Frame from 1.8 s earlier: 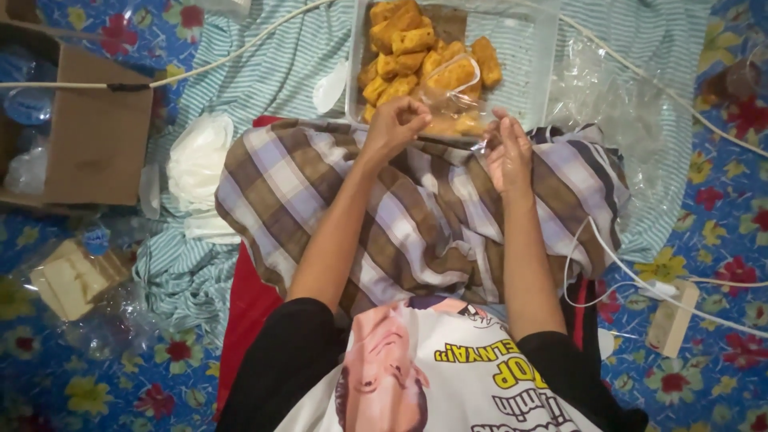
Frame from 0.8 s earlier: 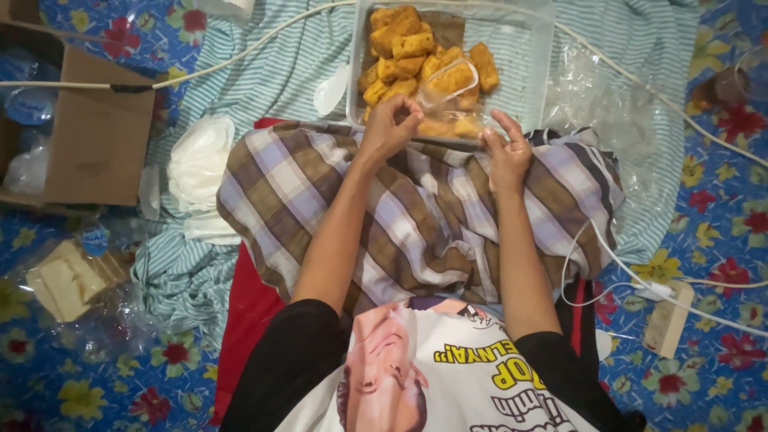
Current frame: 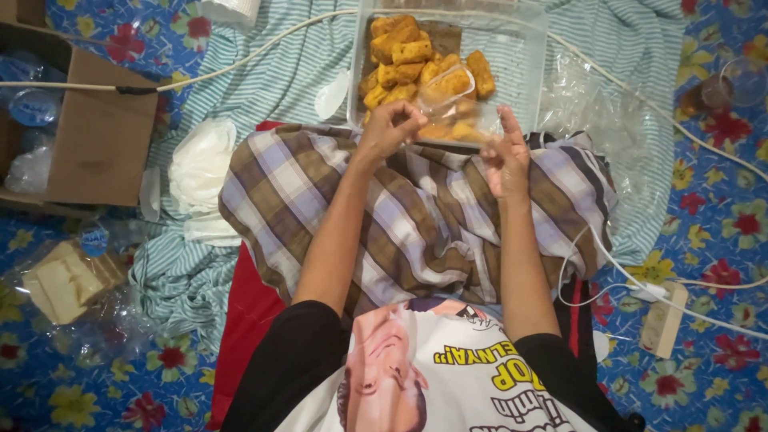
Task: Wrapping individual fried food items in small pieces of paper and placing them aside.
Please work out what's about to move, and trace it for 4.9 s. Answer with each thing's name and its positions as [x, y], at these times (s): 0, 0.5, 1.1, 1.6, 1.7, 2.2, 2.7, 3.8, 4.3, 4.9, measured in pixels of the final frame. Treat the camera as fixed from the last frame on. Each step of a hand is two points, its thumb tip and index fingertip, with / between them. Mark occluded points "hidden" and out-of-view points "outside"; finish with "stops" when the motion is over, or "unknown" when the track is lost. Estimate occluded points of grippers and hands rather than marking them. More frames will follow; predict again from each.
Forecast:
clear plastic wrapper bag: [458, 126] [485, 138] [493, 149] [493, 151] [493, 151] [490, 152] [496, 150] [519, 139] [521, 140] [536, 128]
fried snack in white paper tray: [446, 85] [446, 85] [446, 85] [446, 85] [446, 85] [446, 85] [446, 85] [465, 79] [455, 96] [479, 142]
left hand: [426, 120]/[420, 121] [464, 150]/[462, 147] [480, 171]/[480, 135] [474, 170]/[481, 146] [473, 171]/[481, 142] [476, 168]/[475, 162] [472, 157]/[463, 157] [444, 89]/[449, 73] [450, 114]/[439, 99] [470, 162]/[467, 140]
right hand: [491, 137]/[508, 107] [512, 128]/[503, 105] [523, 129]/[497, 110] [526, 131]/[502, 111] [524, 129]/[501, 111] [516, 131]/[500, 113] [530, 127]/[509, 115] [551, 120]/[533, 100] [558, 120]/[537, 98] [580, 107]/[554, 83]

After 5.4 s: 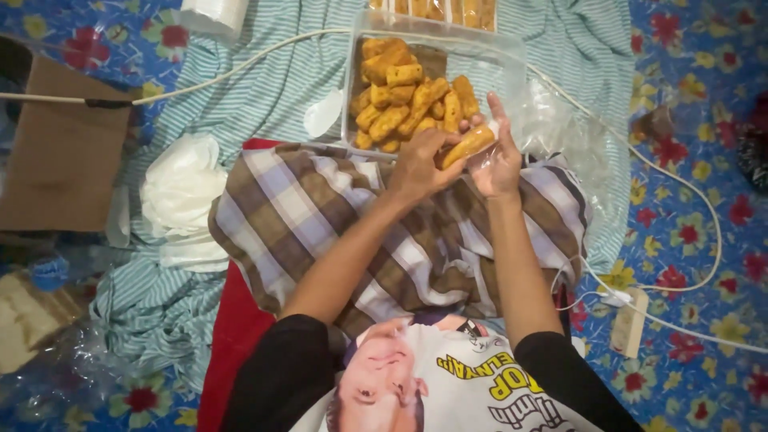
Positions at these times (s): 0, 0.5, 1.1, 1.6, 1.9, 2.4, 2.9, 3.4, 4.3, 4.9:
clear plastic wrapper bag: [490, 137] [487, 135] [495, 141] [489, 136] [482, 132] [478, 129] [476, 131] [483, 134] [490, 133] [464, 167]
fried snack in white paper tray: [468, 145] [468, 142] [492, 140] [492, 132] [487, 126] [483, 122] [481, 121] [488, 126] [496, 124] [461, 159]
left hand: [467, 161]/[461, 140] [466, 156]/[461, 141] [472, 173]/[469, 142] [469, 160]/[465, 146] [464, 155]/[457, 130] [462, 148]/[457, 140] [464, 150]/[456, 162] [471, 153]/[461, 146] [482, 164]/[470, 162] [465, 144]/[464, 126]
right hand: [510, 121]/[494, 95] [509, 120]/[491, 97] [530, 119]/[517, 101] [491, 126]/[485, 111] [465, 140]/[465, 127] [453, 152]/[456, 134] [504, 128]/[475, 109] [481, 126]/[483, 113] [483, 132]/[481, 125] [459, 186]/[448, 170]

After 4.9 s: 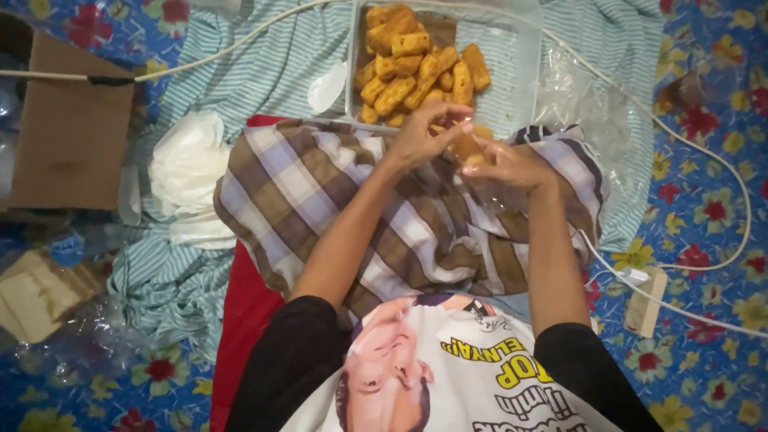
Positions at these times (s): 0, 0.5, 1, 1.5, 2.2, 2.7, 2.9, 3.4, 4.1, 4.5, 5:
clear plastic wrapper bag: [469, 152] [462, 152] [462, 151] [463, 152] [463, 163] [477, 158] [477, 158] [470, 165] [462, 156] [452, 142] [460, 159]
fried snack in white paper tray: [466, 145] [457, 149] [456, 147] [457, 148] [456, 157] [471, 151] [470, 150] [463, 156] [454, 146] [443, 134] [457, 152]
left hand: [470, 129]/[469, 109] [449, 121]/[448, 120] [444, 115]/[439, 123] [440, 116]/[432, 127] [437, 130]/[434, 122] [453, 154]/[462, 116] [472, 174]/[480, 117] [467, 179]/[477, 136] [465, 165]/[465, 130] [454, 152]/[451, 116] [462, 166]/[464, 137]
right hand: [464, 173]/[454, 155] [467, 164]/[469, 130] [479, 151]/[483, 158] [479, 146]/[485, 159] [477, 160]/[475, 160] [499, 161]/[495, 161] [498, 162]/[495, 161] [484, 163]/[485, 169] [487, 155]/[480, 164] [500, 155]/[497, 177] [463, 162]/[459, 131]

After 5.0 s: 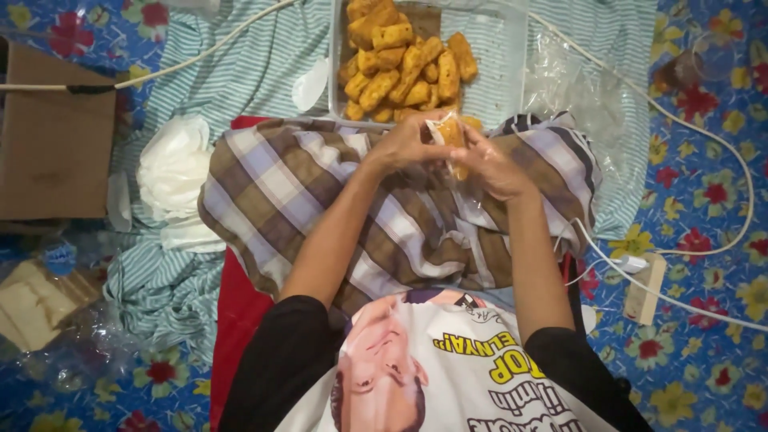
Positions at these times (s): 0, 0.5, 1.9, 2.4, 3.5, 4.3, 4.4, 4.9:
clear plastic wrapper bag: [454, 150] [454, 146] [488, 119] [488, 119] [486, 111] [484, 115] stops
fried snack in white paper tray: [450, 143] [451, 139] [492, 112] stops
left hand: [455, 157]/[457, 127] [435, 112]/[437, 95] [445, 128]/[441, 118] [456, 137]/[456, 121] [466, 129]/[469, 120] [461, 127]/[461, 126] [461, 128]/[461, 127] [462, 140]/[468, 118]
right hand: [457, 153]/[452, 120] [452, 156]/[450, 142] [479, 141]/[497, 107] [475, 140]/[495, 105] [473, 131]/[490, 100] [473, 136]/[490, 101] stops

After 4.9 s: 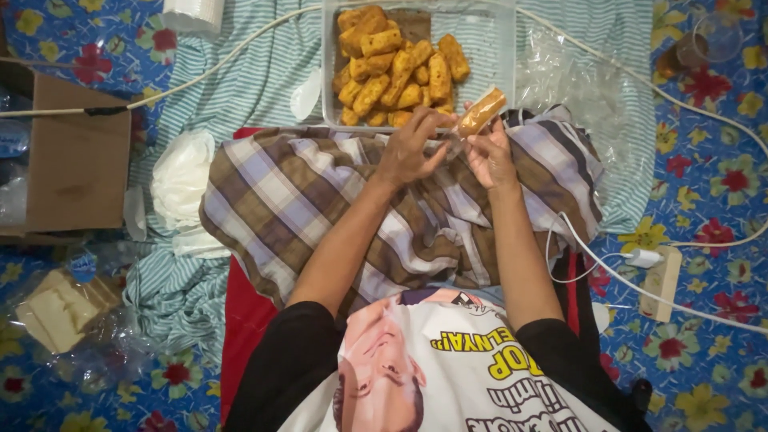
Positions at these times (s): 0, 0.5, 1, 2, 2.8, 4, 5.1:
left hand: [450, 142]/[452, 119] [448, 131]/[450, 129] [461, 135]/[456, 118] [457, 138]/[455, 137] [452, 139]/[454, 130] [451, 141]/[451, 133] [458, 142]/[451, 146]

